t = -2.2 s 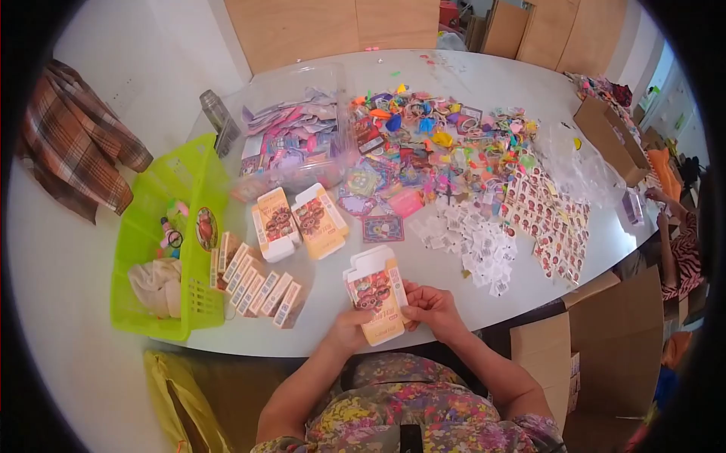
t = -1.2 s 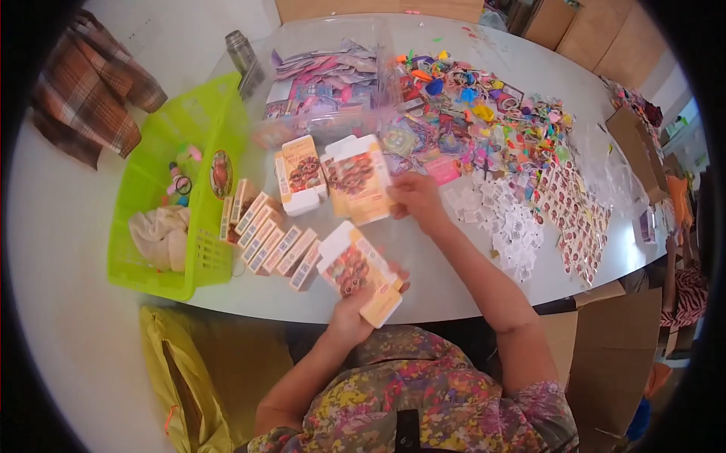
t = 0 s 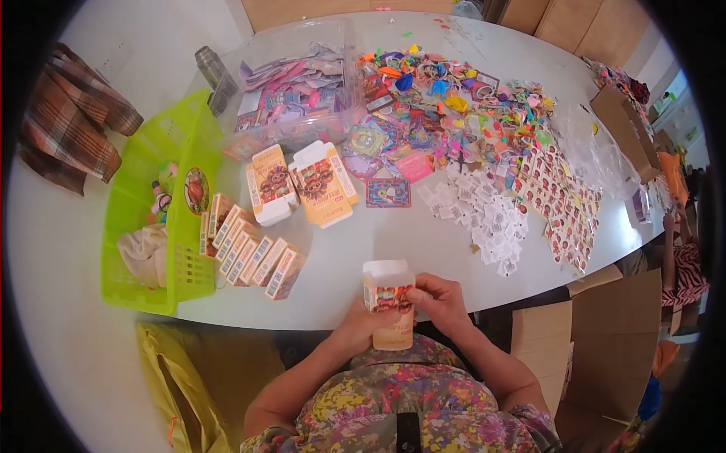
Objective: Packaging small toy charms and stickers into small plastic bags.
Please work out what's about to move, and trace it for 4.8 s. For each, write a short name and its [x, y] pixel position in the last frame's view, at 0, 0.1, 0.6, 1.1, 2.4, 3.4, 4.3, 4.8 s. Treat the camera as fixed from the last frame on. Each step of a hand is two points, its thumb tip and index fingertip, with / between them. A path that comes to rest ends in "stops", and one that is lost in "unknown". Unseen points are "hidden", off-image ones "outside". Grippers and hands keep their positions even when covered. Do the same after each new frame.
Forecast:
orange printed small carton: [389, 304] [390, 300] [396, 314] [402, 336] [394, 250] [401, 258] [400, 246] [407, 245]
blue and pink rectangular card: [388, 193] [388, 193] [388, 193] [388, 193] [386, 189] [442, 247] [422, 223] [426, 222]
left hand: [400, 312]/[406, 292] [404, 306]/[401, 294] [393, 317]/[379, 285] [391, 315]/[391, 307] [411, 266]/[386, 223] [414, 267]/[395, 232] [423, 260]/[394, 222] [427, 261]/[402, 224]
right hand: [408, 289]/[404, 292] [414, 288]/[412, 296] [415, 303]/[412, 284] [420, 311]/[418, 307] [391, 203]/[395, 186] [438, 239]/[434, 235] [431, 217]/[429, 209] [446, 146]/[454, 146]

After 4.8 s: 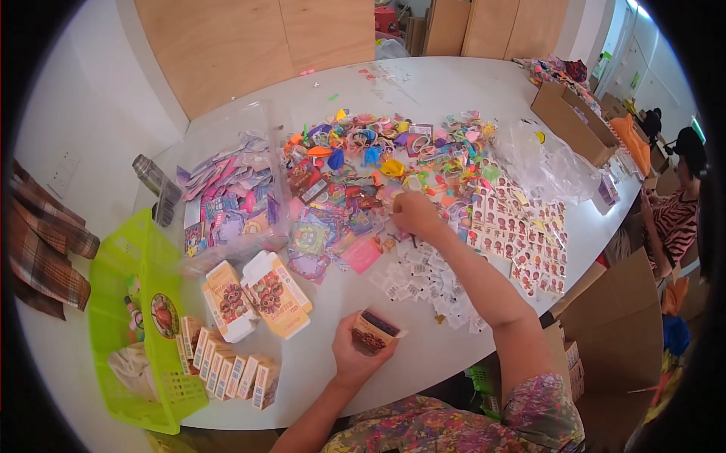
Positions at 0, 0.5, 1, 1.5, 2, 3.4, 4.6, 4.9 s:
pink charm in clear bag: [399, 224] [429, 247] [401, 323] [400, 322] hidden hidden hidden hidden
right hand: [393, 216]/[401, 212] [418, 230]/[413, 228] [400, 314]/[395, 307] [399, 326]/[391, 314] [411, 290]/[404, 282] [399, 206]/[392, 190] [403, 308]/[399, 300] [502, 260]/[505, 245]

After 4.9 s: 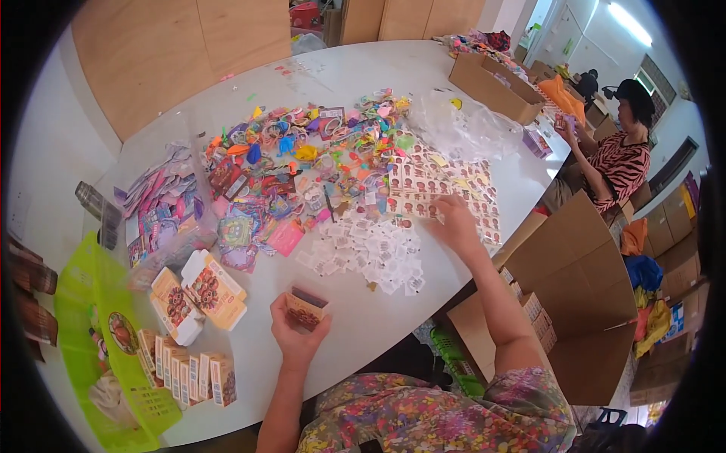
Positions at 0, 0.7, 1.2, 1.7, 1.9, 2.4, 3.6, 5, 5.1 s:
orange printed small carton: [304, 310] [311, 310] [313, 308] [313, 307] [316, 306] [320, 306] [317, 315] [335, 387] [333, 388]
blue and pink rectangular card: [310, 297] [316, 295] [321, 293] [322, 292] [324, 290] [329, 289] [323, 297] hidden hidden
small cartoon sticker: hidden hidden hidden [404, 215] [399, 211] [377, 220] hidden hidden hidden
left hand: [329, 317]/[291, 292] [335, 316]/[295, 291] [336, 315]/[299, 291] [336, 313]/[298, 289] [337, 313]/[299, 288] [338, 311]/[300, 289] [339, 318]/[294, 303] [321, 371]/[317, 368] [322, 375]/[316, 371]
right hand: [430, 221]/[431, 207] [394, 254]/[391, 248] [387, 247]/[391, 248] [407, 219]/[407, 222] [404, 214]/[404, 213] [381, 217]/[376, 224] [337, 291]/[332, 275] [340, 358]/[339, 357] [341, 361]/[340, 359]

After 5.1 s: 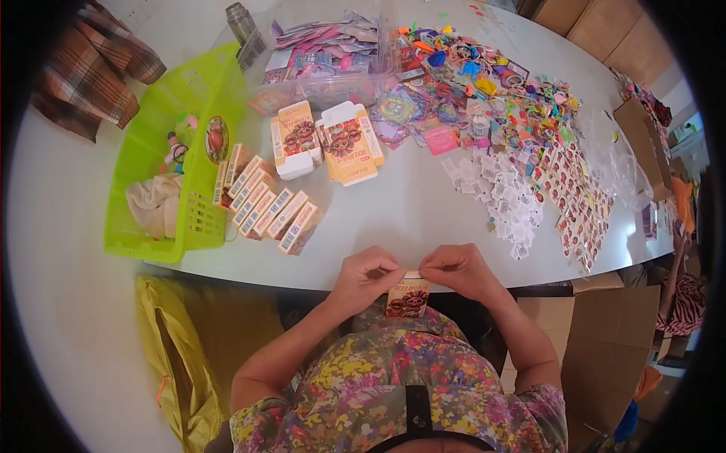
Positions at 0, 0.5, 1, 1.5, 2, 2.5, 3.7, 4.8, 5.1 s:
orange printed small carton: [407, 296] [373, 249] [314, 225] [312, 233] stops
orange printed small carton: [349, 144] [349, 144] [357, 145] [388, 249] [404, 261] [416, 273] [411, 301] [413, 239] [412, 220]
left hand: [401, 279]/[398, 272] [369, 267]/[366, 254] [324, 247]/[328, 229] [397, 279]/[408, 234] [420, 268]/[419, 251] [409, 280]/[396, 244] [403, 278]/[405, 272] [431, 272]/[416, 211] [423, 241]/[404, 189]
right hand: [427, 275]/[426, 273] [384, 259]/[382, 241] [379, 159]/[388, 141] [427, 242]/[428, 238] [422, 264]/[422, 253] [431, 262]/[432, 244] [424, 282]/[421, 278] [461, 229]/[460, 223] [499, 190]/[502, 178]

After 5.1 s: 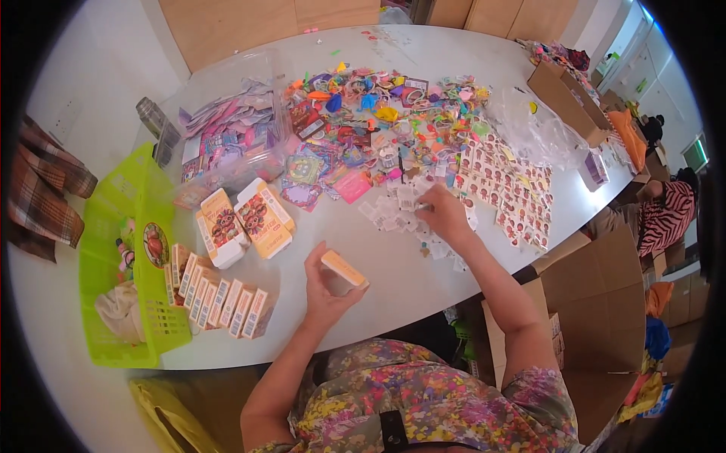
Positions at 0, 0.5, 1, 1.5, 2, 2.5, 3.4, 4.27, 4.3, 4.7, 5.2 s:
orange printed small carton: [343, 273] [354, 266] [356, 261] [343, 255] [348, 255] [343, 250] [341, 252] [337, 255] stops
small white packet: [417, 207] [405, 194] [389, 232] [343, 229] hidden hidden hidden hidden hidden hidden hidden
pink-backed cartoon card: [303, 168] [303, 168] [303, 168] [303, 168] [304, 173] [344, 180] [353, 231] [346, 243] stops
left hand: [363, 286]/[326, 246] [368, 284]/[339, 247] [368, 276]/[342, 244] [359, 264]/[328, 239] [364, 264]/[328, 238] [358, 258]/[324, 235] [358, 260]/[325, 238] [353, 268]/[321, 242] stops
right hand: [424, 210]/[423, 198] [409, 200]/[406, 191] [397, 218]/[396, 216] [362, 235]/[355, 228] [321, 180]/[310, 174] [362, 168]/[367, 166] [368, 221]/[372, 219] [460, 170]/[466, 164] [465, 172]/[471, 164] [482, 169]/[486, 163] [505, 163]/[511, 159]

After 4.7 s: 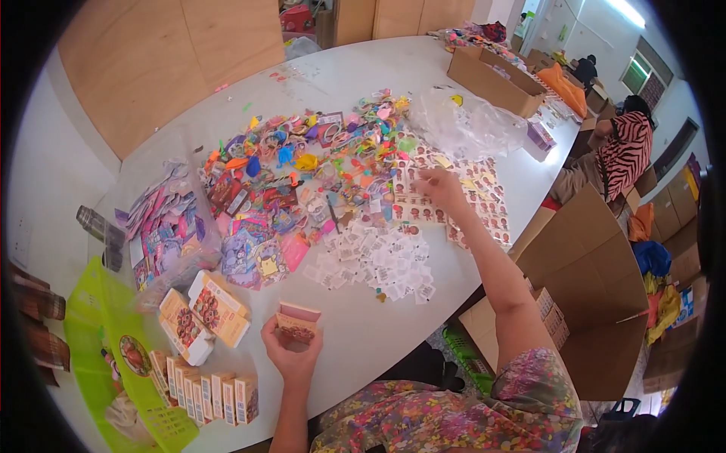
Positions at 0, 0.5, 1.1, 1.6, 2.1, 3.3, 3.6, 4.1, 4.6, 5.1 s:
orange printed small carton: [296, 326] [295, 324] [306, 316] [304, 322] [300, 326] [309, 324] [309, 322] [307, 314] [308, 318] [306, 321]
small yellow-backed sticker: hidden [444, 159] [324, 294] hidden hidden hidden hidden hidden hidden hidden
blue charm in clear bag: hidden hidden hidden hidden hidden [300, 178] [303, 167] [309, 217] [302, 298] [294, 307]
right hand: [422, 185]/[424, 177] [445, 168]/[450, 162] [344, 282]/[337, 274] [318, 308]/[299, 307] [304, 308]/[286, 299] [317, 194]/[311, 194] [310, 166]/[308, 165] [324, 200]/[315, 199] [323, 299]/[317, 293] [320, 321]/[315, 314]

